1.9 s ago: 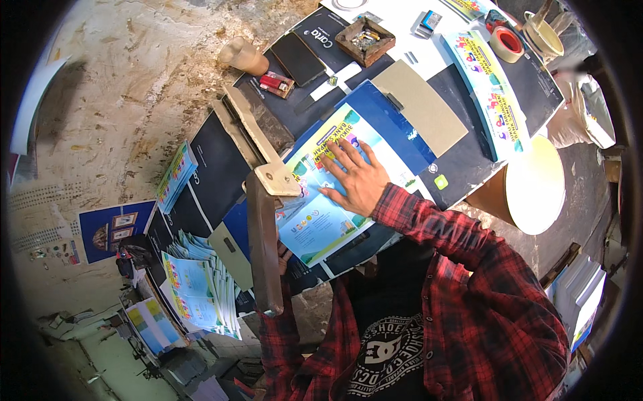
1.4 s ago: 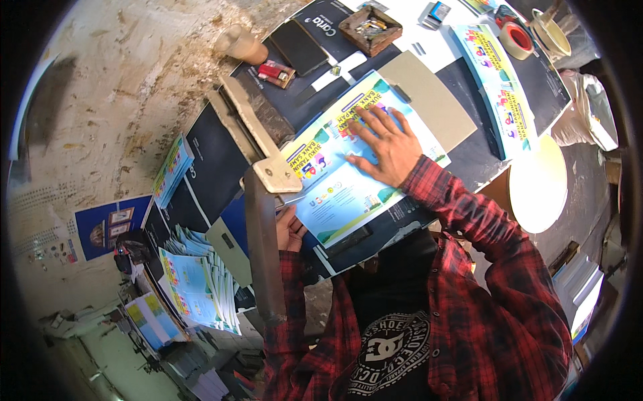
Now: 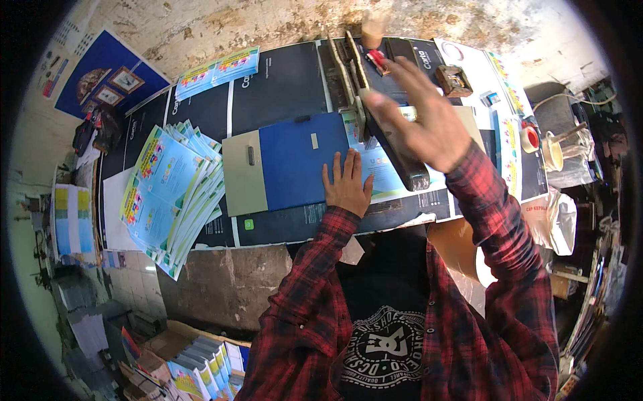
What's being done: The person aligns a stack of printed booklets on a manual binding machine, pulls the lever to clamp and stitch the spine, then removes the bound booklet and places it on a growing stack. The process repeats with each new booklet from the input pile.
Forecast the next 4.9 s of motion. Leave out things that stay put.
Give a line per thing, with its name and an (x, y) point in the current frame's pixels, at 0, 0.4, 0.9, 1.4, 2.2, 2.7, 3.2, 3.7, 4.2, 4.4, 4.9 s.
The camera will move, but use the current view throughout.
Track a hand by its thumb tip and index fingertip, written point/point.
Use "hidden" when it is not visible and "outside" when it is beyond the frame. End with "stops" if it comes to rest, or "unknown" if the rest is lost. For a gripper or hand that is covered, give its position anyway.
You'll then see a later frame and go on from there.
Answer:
light blue printed booklet: (407, 158) (409, 151) (405, 154) (401, 151) (381, 154) (380, 152) (375, 156) (375, 159) (387, 164) (381, 165) (337, 162)
brown binding machine lever: (398, 145) (382, 138) (395, 145) (399, 143) (399, 143) (380, 137) (396, 144) stops
left hand: (369, 178)/(357, 153) (373, 178)/(360, 154) (371, 177)/(359, 154) (364, 180)/(361, 157) (360, 175)/(350, 152) (363, 177)/(352, 154) (354, 173)/(340, 152) (306, 155)/(307, 162) (323, 160)/(321, 170) (321, 162)/(320, 169) (268, 164)/(272, 168)
right hand: (375, 106)/(396, 67) (370, 180)/(386, 129) (381, 139)/(383, 104) (432, 151)/(456, 128) (415, 127)/(434, 97) (369, 178)/(380, 133) (396, 117)/(387, 102) (391, 166)/(407, 139) (398, 173)/(414, 144) (401, 179)/(416, 149) (359, 175)/(375, 144)

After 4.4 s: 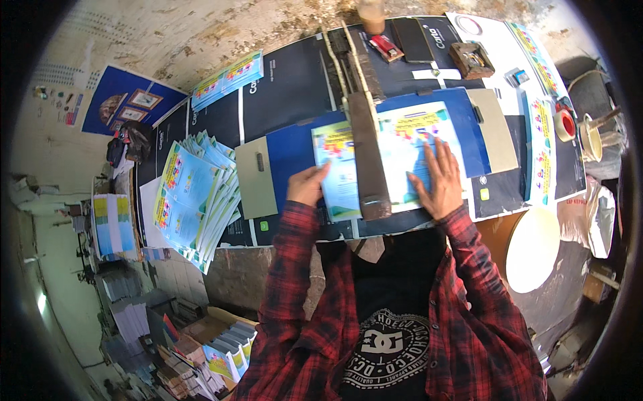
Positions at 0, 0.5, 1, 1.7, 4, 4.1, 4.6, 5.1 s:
light blue printed booklet: (390, 162) (345, 161) (356, 159) (356, 160) (346, 159) (336, 163) (328, 165) (329, 166)
brown binding machine lever: (369, 157) (369, 157) (369, 157) (369, 157) (369, 157) (369, 157) (369, 157) (371, 141)
left hand: (326, 164)/(329, 169) (279, 168)/(285, 170) (286, 166)/(294, 170) (354, 185)/(335, 159) (343, 182)/(324, 160) (334, 184)/(316, 164) (330, 184)/(311, 164) (333, 189)/(314, 168)
right hand: (412, 176)/(427, 143) (366, 175)/(381, 141) (364, 171)/(378, 140) (370, 168)/(375, 139) (421, 145)/(423, 133) (411, 146)/(416, 130) (354, 91)/(366, 59) (359, 188)/(367, 136)

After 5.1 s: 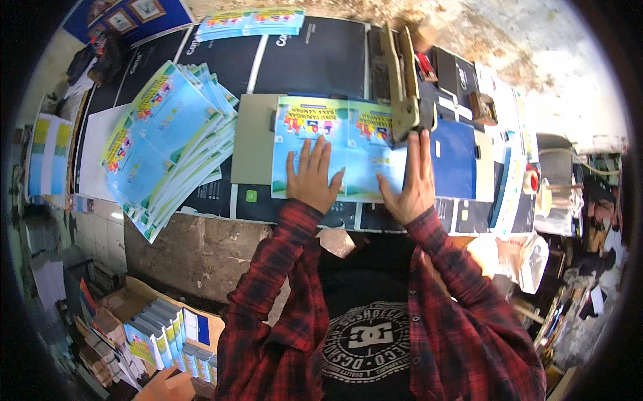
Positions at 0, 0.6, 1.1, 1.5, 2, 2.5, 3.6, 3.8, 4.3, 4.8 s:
light blue printed booklet: (347, 149) (344, 178) (73, 112) (148, 133) (154, 118) (152, 128) stops
light blue printed booklet: (510, 187) (510, 187) (510, 187) (510, 187) (510, 187) (510, 187) (512, 183) (508, 178) (510, 234) (436, 189)
brown binding machine lever: (424, 143) (450, 153) stops
left hand: (340, 173)/(327, 146) (297, 205)/(314, 189) (64, 186)/(59, 167) (166, 147)/(140, 138) (159, 104)/(148, 102) (178, 191)/(184, 195) (219, 270)/(213, 265) (226, 276)/(224, 271) (460, 253)/(464, 201) (404, 193)/(401, 188)
right hand: (386, 181)/(420, 137) (486, 130)/(482, 105) (509, 217)/(509, 203) (504, 217)/(503, 206) (490, 234)/(493, 221) (527, 207)/(517, 206) (494, 182)/(520, 188) (495, 173)/(513, 184) (504, 219)/(500, 214) (433, 152)/(443, 155)

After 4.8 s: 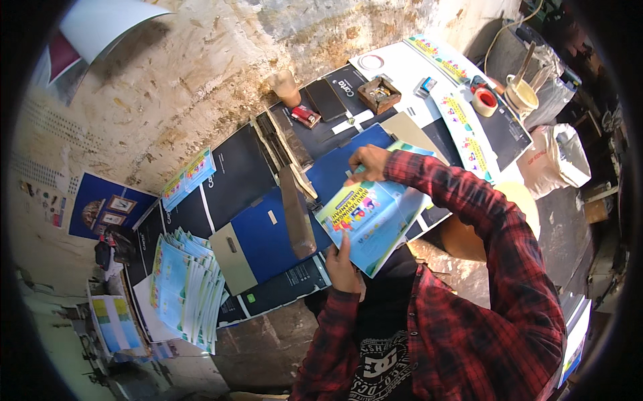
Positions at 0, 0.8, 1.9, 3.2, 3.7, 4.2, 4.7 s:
light blue printed booklet: (374, 211) (341, 208) (354, 197) (347, 194) (341, 198) (334, 201) (336, 202)
brown binding machine lever: (297, 213) (297, 213) (297, 213) (297, 213) (297, 213) (306, 202) (310, 204)
left hand: (344, 237)/(345, 232) (276, 236)/(283, 237) (295, 224)/(299, 224) (333, 231)/(313, 216) (334, 228)/(314, 214) stops
right hand: (349, 183)/(364, 175) (362, 185)/(369, 163) (324, 204)/(325, 185) (379, 161)/(379, 141) (332, 157)/(338, 133) (315, 235)/(304, 193) (311, 201)/(288, 188)

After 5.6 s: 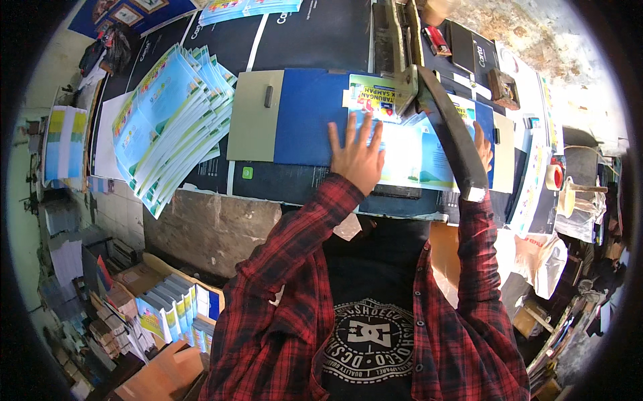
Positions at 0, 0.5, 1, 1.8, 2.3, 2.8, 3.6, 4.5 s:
light blue printed booklet: (416, 134) (417, 136) (414, 134) (417, 138) (367, 133) (375, 131) stops
brown binding machine lever: (452, 132) (452, 132) (433, 121) (455, 134) stops
left hand: (382, 152)/(379, 123) (397, 156)/(386, 122) (397, 156)/(378, 120) (377, 149)/(342, 121) (292, 115)/(297, 121) (294, 114)/(298, 119) (376, 149)/(355, 115) (383, 145)/(361, 108)
right hand: (448, 144)/(476, 122) (461, 123)/(490, 101) (393, 142)/(417, 93) (443, 149)/(464, 127) (384, 153)/(404, 122) (394, 147)/(415, 119) (481, 92)/(482, 74) (459, 99)/(449, 73)

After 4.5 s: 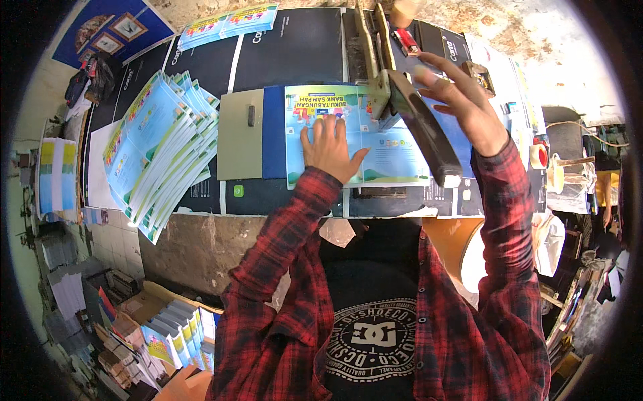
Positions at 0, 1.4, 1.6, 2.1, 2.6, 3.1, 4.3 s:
light blue printed booklet: (359, 136) (332, 137) (330, 137) (326, 139) (270, 176) (79, 135) (138, 149)
light blue printed booklet: (521, 145) (521, 145) (521, 145) (521, 145) (521, 145) (521, 145) (561, 186)
brown binding machine lever: (426, 128) (426, 128) (426, 128) (404, 127) (430, 131) stops
left hand: (367, 150)/(341, 117) (365, 176)/(344, 130) (363, 174)/(343, 128) (349, 199)/(341, 140) (202, 219)/(210, 204) (85, 182)/(80, 170) (147, 356)/(121, 322)
right hand: (432, 98)/(420, 74) (407, 132)/(414, 111) (438, 82)/(437, 46) (355, 179)/(382, 123) (503, 121)/(487, 116) (527, 166)/(515, 174) (498, 158)/(520, 169)

